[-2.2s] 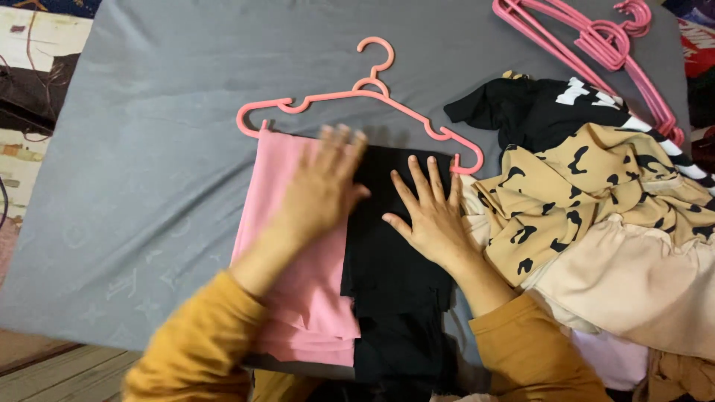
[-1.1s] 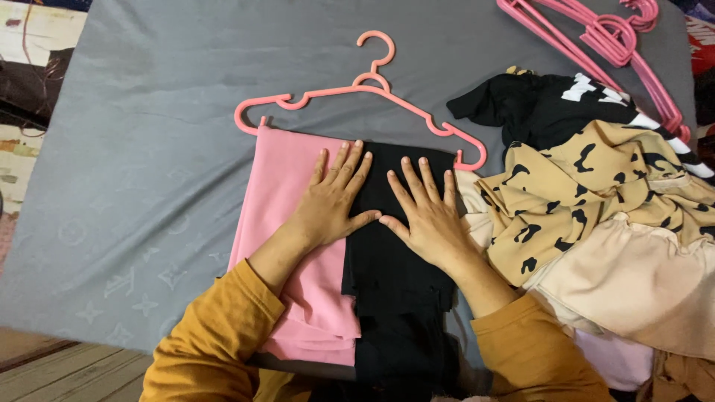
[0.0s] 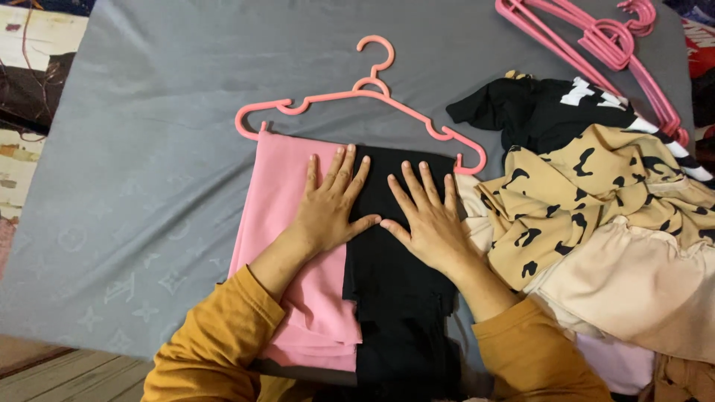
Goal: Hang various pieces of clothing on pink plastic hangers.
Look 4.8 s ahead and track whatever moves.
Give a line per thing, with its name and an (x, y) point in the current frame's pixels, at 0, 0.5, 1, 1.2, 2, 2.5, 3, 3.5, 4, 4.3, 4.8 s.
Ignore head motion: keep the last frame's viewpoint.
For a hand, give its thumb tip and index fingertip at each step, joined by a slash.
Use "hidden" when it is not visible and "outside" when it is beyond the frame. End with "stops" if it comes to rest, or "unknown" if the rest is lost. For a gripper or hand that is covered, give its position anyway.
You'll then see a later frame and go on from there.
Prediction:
left hand: (379, 218)/(365, 156) (379, 219)/(366, 157) (380, 219)/(365, 157) (371, 206)/(356, 144) (309, 151)/(267, 97) (396, 229)/(388, 169) (333, 283)/(326, 229) (387, 241)/(390, 174) (386, 222)/(380, 169) stops
right hand: (385, 224)/(393, 175) (385, 224)/(393, 176) (424, 190)/(445, 150) (452, 176)/(463, 150) (437, 180)/(446, 149) (399, 213)/(403, 172) (398, 213)/(403, 172) (388, 227)/(388, 185) stops

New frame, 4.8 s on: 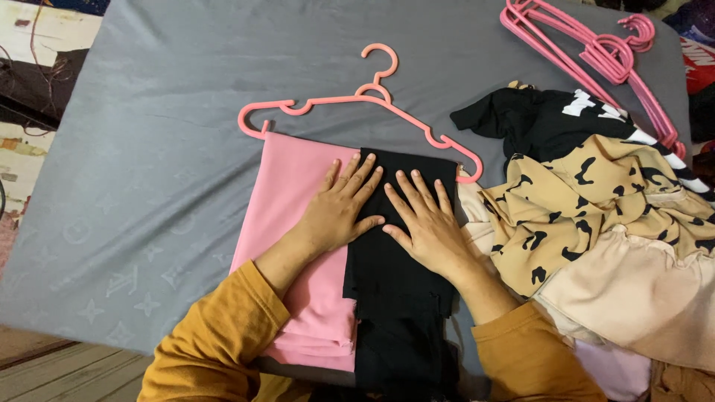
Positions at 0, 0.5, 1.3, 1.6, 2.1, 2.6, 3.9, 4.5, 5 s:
left hand: (383, 221)/(379, 168) (383, 220)/(379, 167) (384, 220)/(379, 168) (383, 220)/(380, 168) (388, 226)/(383, 169) (389, 235)/(382, 169) (383, 223)/(348, 159) (383, 223)/(360, 154) (382, 227)/(369, 163)
right hand: (386, 230)/(388, 185) (387, 229)/(389, 184) (387, 228)/(388, 184) (388, 229)/(388, 184) (387, 226)/(404, 176) (388, 228)/(409, 176) (462, 184)/(462, 170) (455, 197)/(461, 156) (458, 191)/(466, 153)

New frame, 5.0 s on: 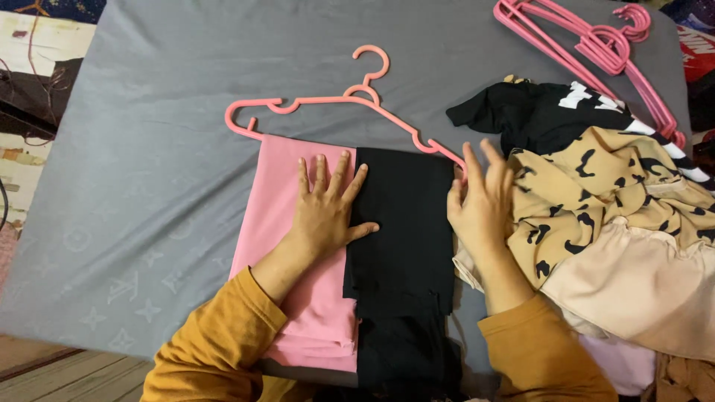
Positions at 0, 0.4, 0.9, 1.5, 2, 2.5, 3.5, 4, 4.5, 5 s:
left hand: (377, 227)/(363, 164) (370, 233)/(360, 175) (360, 236)/(359, 176) (379, 218)/(372, 168) (381, 220)/(372, 170) (375, 226)/(371, 170) (359, 256)/(374, 167) (367, 283)/(369, 220) (354, 255)/(367, 197) (376, 218)/(372, 164)
right hand: (452, 189)/(459, 150) (374, 227)/(377, 179) (376, 226)/(377, 179) (456, 184)/(451, 165) (460, 173)/(468, 166) (375, 233)/(379, 185) (371, 283)/(374, 227) (380, 225)/(384, 178) stops

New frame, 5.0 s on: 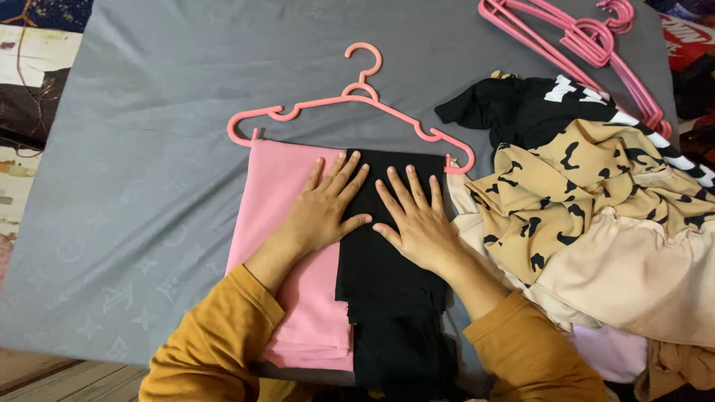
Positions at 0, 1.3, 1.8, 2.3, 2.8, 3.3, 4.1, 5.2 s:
left hand: (370, 220)/(365, 166) (358, 208)/(363, 167) (395, 245)/(378, 168) (382, 252)/(371, 172) (366, 250)/(359, 166) (377, 222)/(367, 164) (374, 243)/(369, 171) (340, 324)/(349, 260)
right hand: (377, 229)/(380, 183) (375, 230)/(377, 183) (377, 231)/(380, 184) (386, 214)/(419, 164) (374, 227)/(388, 177) (376, 227)/(388, 178) (385, 216)/(419, 170) (376, 221)/(381, 180)

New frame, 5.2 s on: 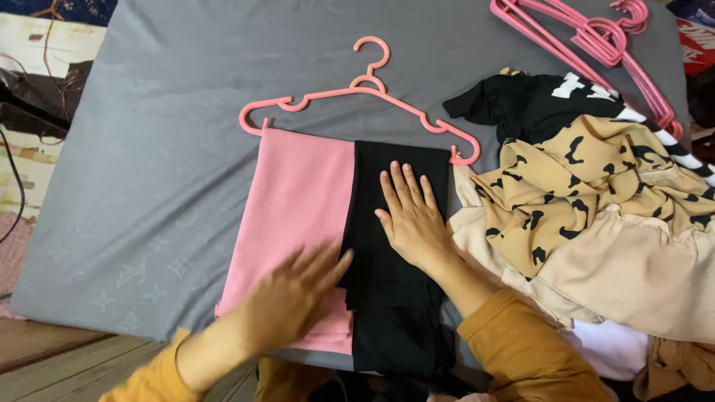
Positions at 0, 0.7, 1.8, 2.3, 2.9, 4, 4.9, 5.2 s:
left hand: (339, 309)/(350, 247) (369, 201)/(362, 150) (383, 227)/(374, 162) (384, 229)/(376, 161) (358, 187)/(366, 158) (368, 241)/(357, 184) (370, 219)/(369, 154) (363, 191)/(359, 148)
right hand: (378, 213)/(384, 173) (378, 213)/(385, 174) (387, 206)/(402, 164) (386, 221)/(405, 178) (349, 257)/(353, 204) (362, 198)/(361, 156) (363, 200)/(362, 163) (363, 199)/(369, 153)

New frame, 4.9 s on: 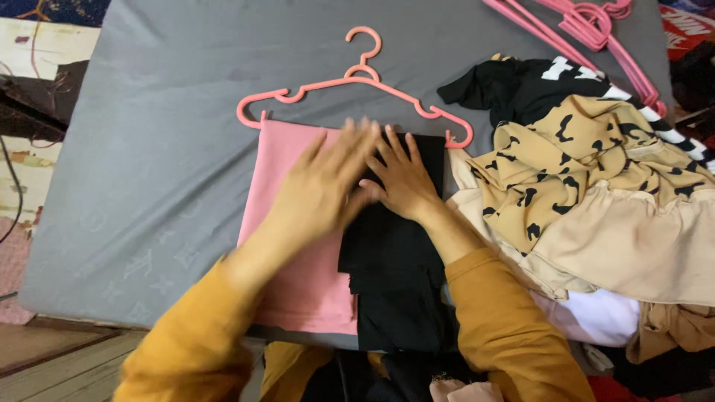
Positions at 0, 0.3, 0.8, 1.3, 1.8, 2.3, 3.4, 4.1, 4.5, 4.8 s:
left hand: (373, 198)/(370, 134) (364, 175)/(359, 133) (362, 175)/(359, 133) (352, 173)/(361, 135) (351, 171)/(360, 133) (344, 178)/(340, 136) (353, 170)/(347, 126) (360, 178)/(346, 127) (354, 191)/(343, 144) (313, 257)/(297, 207)
right hand: (364, 185)/(362, 148) (365, 184)/(368, 138) (365, 184)/(367, 139) (353, 230)/(358, 178) (337, 297)/(317, 257) (365, 190)/(364, 149) (349, 215)/(357, 162) (365, 276)/(347, 222) (367, 208)/(368, 161) (369, 211)/(369, 164)

